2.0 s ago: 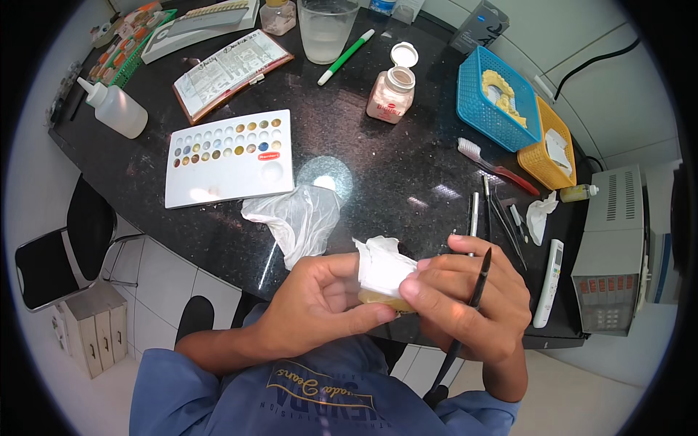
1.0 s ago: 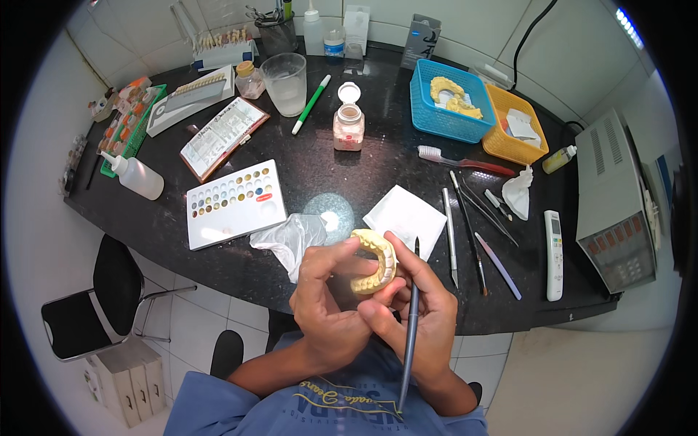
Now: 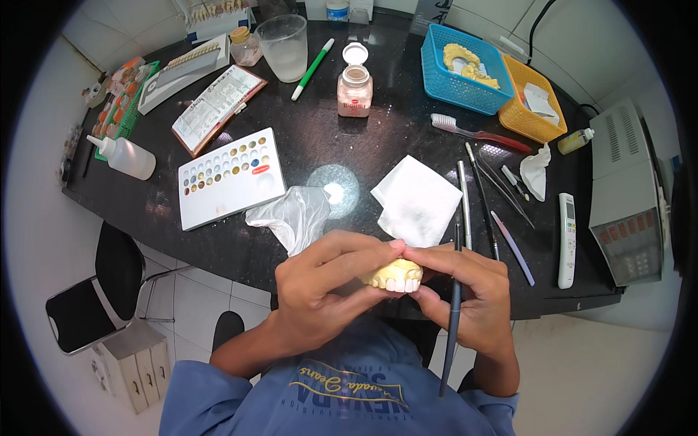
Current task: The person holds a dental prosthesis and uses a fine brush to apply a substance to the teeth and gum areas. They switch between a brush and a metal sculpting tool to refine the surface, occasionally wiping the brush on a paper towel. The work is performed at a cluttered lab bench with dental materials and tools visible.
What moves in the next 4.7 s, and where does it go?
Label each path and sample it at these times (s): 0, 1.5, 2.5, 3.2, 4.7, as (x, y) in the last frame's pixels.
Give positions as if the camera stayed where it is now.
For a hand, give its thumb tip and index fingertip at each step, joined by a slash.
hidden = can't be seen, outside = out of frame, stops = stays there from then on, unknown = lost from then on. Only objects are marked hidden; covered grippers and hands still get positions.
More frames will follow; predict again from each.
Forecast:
yellow dental model with white teeth: (395, 277) (375, 266) (376, 264) (382, 256) (381, 257)
dark blue-handled fine brush: (454, 311) (429, 329) (439, 327) (416, 310) (409, 305)
left hand: (392, 291)/(395, 244) (371, 275)/(367, 244) (375, 271)/(370, 239) (364, 263)/(374, 239) (366, 269)/(375, 241)
right hand: (418, 291)/(409, 247) (406, 343)/(432, 330) (412, 343)/(438, 332) (399, 330)/(423, 318) (394, 323)/(415, 311)

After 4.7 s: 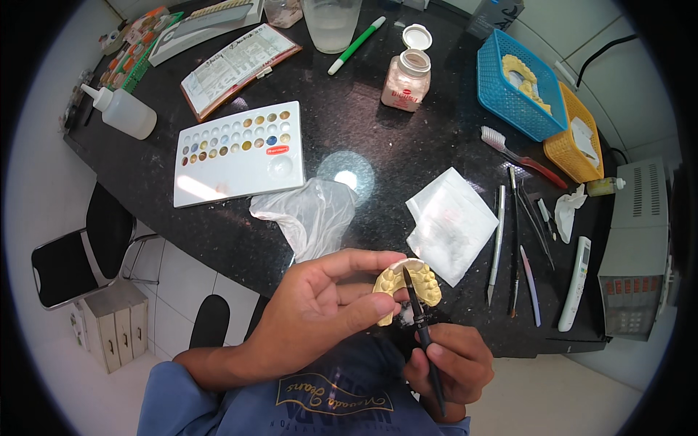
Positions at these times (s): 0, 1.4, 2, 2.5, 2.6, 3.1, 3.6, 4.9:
yellow dental model with white teeth: (406, 282) (412, 311) (418, 314) (394, 276) (388, 266) (393, 277) stops
folded white paper towel: (452, 225) (452, 225) (452, 225) (452, 225) (452, 225) (450, 209) (416, 247) (435, 209)
dark blue-handled fine brush: (423, 336) (483, 319) (482, 315) (576, 315) (558, 288) (519, 223) (508, 272) (584, 205)
left hand: (390, 297)/(400, 259) (411, 322)/(422, 289) (413, 318)/(428, 298) (392, 285)/(399, 258) (388, 277)/(391, 247) (398, 284)/(405, 253) (400, 292)/(410, 256) (398, 288)/(409, 258)
right hand: (401, 350)/(430, 346) (431, 318)/(448, 313) (431, 313)/(447, 307) (556, 276)/(555, 251) (532, 242)/(539, 223) (483, 217)/(506, 213) (446, 278)/(473, 287) (552, 159)/(541, 155)

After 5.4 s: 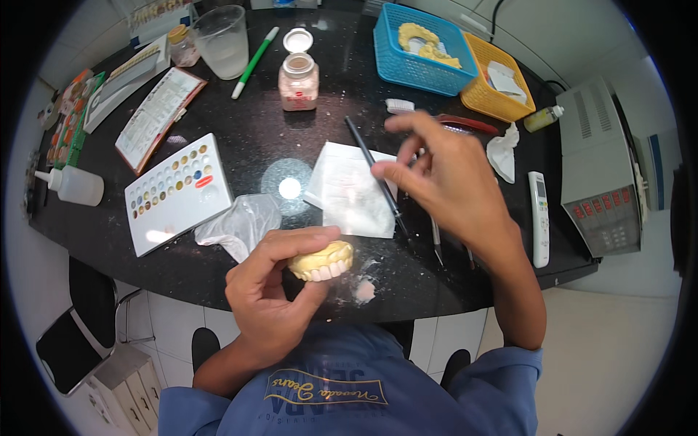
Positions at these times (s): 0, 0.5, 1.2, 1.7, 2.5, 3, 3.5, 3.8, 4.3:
yellow dental model with white teeth: (322, 262) (329, 263) (327, 245) (338, 265) (340, 272) (344, 274) stops
silver metal sculpting knife: (437, 242) (430, 187) (361, 357) (416, 342) (416, 323) (410, 326) (405, 334) (398, 336) hidden
left hand: (328, 275)/(324, 240) (332, 272)/(327, 240) (340, 255)/(330, 224) (341, 269)/(335, 241) (343, 278)/(336, 251) (345, 281)/(337, 255) (345, 279)/(341, 252) (347, 280)/(342, 252) (353, 283)/(341, 251)
right hand: (394, 164)/(404, 137) (439, 219)/(446, 183) (349, 363)/(341, 359) (391, 334)/(406, 320) (385, 315)/(411, 294) (386, 320)/(408, 302) (375, 324)/(400, 310) (363, 327)/(390, 320) unknown

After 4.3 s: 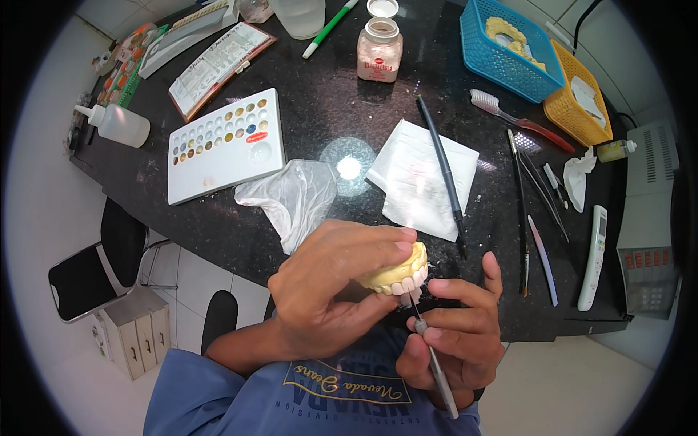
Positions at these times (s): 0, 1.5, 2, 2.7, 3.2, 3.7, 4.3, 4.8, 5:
yellow dental model with white teeth: (398, 271) (396, 272) (396, 272) (397, 285) (407, 288) (404, 280) stops
silver metal sculpting knife: hidden (432, 356) (429, 355) (539, 251) (497, 225) stops
black paintbrush with brown bristles: (521, 210) (521, 210) (521, 210) (521, 210) (521, 210) (570, 331) (508, 396) (494, 385) (500, 391)
left hand: (402, 282)/(400, 243) (398, 286)/(403, 242) (393, 281)/(397, 244) (404, 296)/(403, 266) (401, 296)/(417, 267) (399, 285)/(409, 262) stops

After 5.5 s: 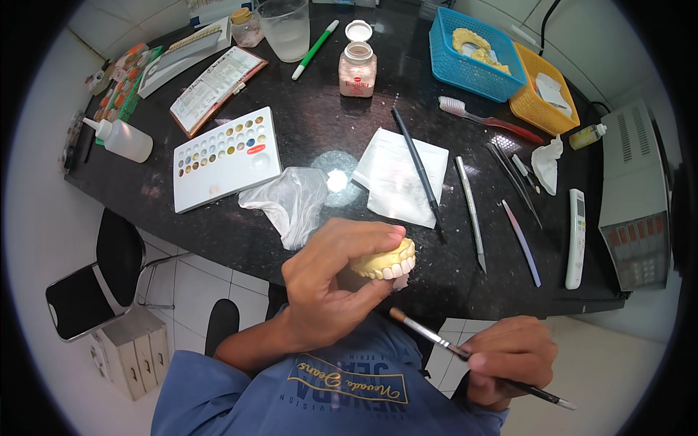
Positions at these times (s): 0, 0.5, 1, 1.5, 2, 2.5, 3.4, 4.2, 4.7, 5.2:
yellow dental model with white teeth: (387, 261) (388, 262) (389, 261) (389, 261) (388, 262) (390, 262) (386, 263) (392, 263) (426, 266) (424, 265)
black paintbrush with brown bristles: (481, 361) (478, 348) (478, 353) (485, 356) (479, 352) (475, 351) (467, 344) (547, 296) (491, 262) (540, 254)
left hand: (392, 271)/(397, 234) (394, 273)/(398, 235) (391, 272)/(396, 235) (394, 272)/(397, 234) (393, 272)/(396, 236) (393, 274)/(398, 234) (391, 271)/(395, 236) (397, 276)/(397, 243) (415, 291)/(415, 241) (410, 272)/(428, 233)
right hand: (451, 377)/(466, 358) (457, 352)/(477, 340) (456, 363)/(474, 348) (460, 364)/(480, 351) (457, 359)/(473, 348) (449, 367)/(467, 350) (446, 356)/(464, 341) (495, 326)/(511, 300) (448, 279)/(461, 260) (546, 304)/(524, 236)

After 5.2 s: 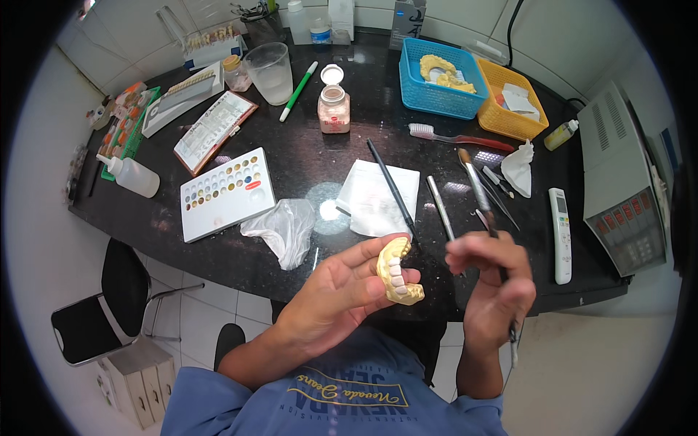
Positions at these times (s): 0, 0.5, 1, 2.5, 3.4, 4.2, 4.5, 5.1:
yellow dental model with white teeth: (396, 272) (375, 257) (374, 258) (373, 256) (358, 242) stops
black paintbrush with brown bristles: (495, 249) (461, 289) (458, 287) (456, 292) (403, 347) (434, 318) (432, 312) (434, 309)
left hand: (381, 277)/(400, 246) (369, 274)/(364, 231) (368, 272)/(363, 230) (365, 270)/(362, 229) (364, 263)/(337, 218) (371, 267)/(331, 218) (370, 267)/(329, 218) (371, 267)/(329, 224)
right hand: (507, 291)/(483, 236) (474, 303)/(470, 285) (478, 295)/(474, 282) (473, 300)/(471, 287) (403, 358)/(409, 345) (430, 324)/(441, 309) stops

